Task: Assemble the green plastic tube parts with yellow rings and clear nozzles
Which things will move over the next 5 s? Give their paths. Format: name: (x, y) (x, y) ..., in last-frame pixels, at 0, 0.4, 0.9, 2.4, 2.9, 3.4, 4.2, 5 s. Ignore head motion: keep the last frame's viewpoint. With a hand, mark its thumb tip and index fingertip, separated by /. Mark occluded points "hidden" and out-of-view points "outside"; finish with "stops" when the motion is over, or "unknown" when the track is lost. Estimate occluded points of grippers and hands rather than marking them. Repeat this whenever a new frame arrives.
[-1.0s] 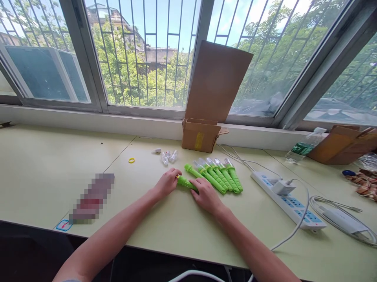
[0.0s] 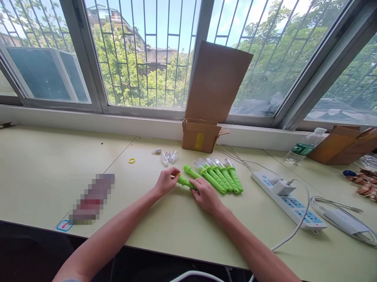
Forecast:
yellow ring: (178, 175) (179, 174) (180, 174) (184, 178) (184, 178) (184, 179) (189, 173) (189, 175)
left hand: (179, 176)/(181, 175) (180, 176)/(182, 175) (182, 176)/(182, 175) (187, 181)/(185, 178) (187, 180)/(182, 180) (186, 181)/(182, 180) (188, 183)/(186, 179) (189, 182)/(186, 177)
right hand: (193, 189)/(188, 183) (193, 189)/(187, 182) (192, 189)/(188, 182) (191, 190)/(186, 175) (191, 189)/(186, 174) (191, 191)/(185, 177) (194, 186)/(192, 170) (191, 186)/(190, 173)

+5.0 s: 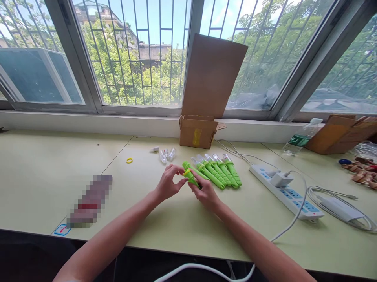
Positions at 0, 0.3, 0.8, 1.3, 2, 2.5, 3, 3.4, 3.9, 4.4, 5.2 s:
right hand: (190, 183)/(189, 170) (189, 183)/(188, 170) (191, 182)/(186, 172) (188, 182)/(188, 170) (187, 184)/(186, 173) (188, 184)/(184, 176) (187, 182)/(186, 180) (188, 181)/(186, 182) (189, 181)/(188, 185) (187, 183)/(188, 184) (188, 182)/(192, 190)

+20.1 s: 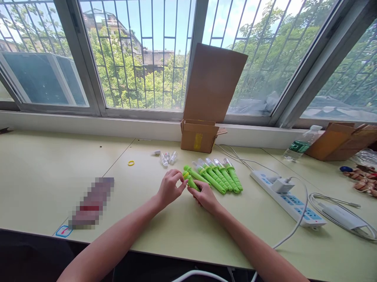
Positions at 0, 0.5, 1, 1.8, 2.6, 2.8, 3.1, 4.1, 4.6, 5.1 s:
right hand: (188, 187)/(192, 192) (188, 187)/(193, 192) (188, 187)/(192, 192) (189, 187)/(195, 193) (190, 186)/(193, 183) (191, 185)/(193, 185) (190, 185)/(193, 190) stops

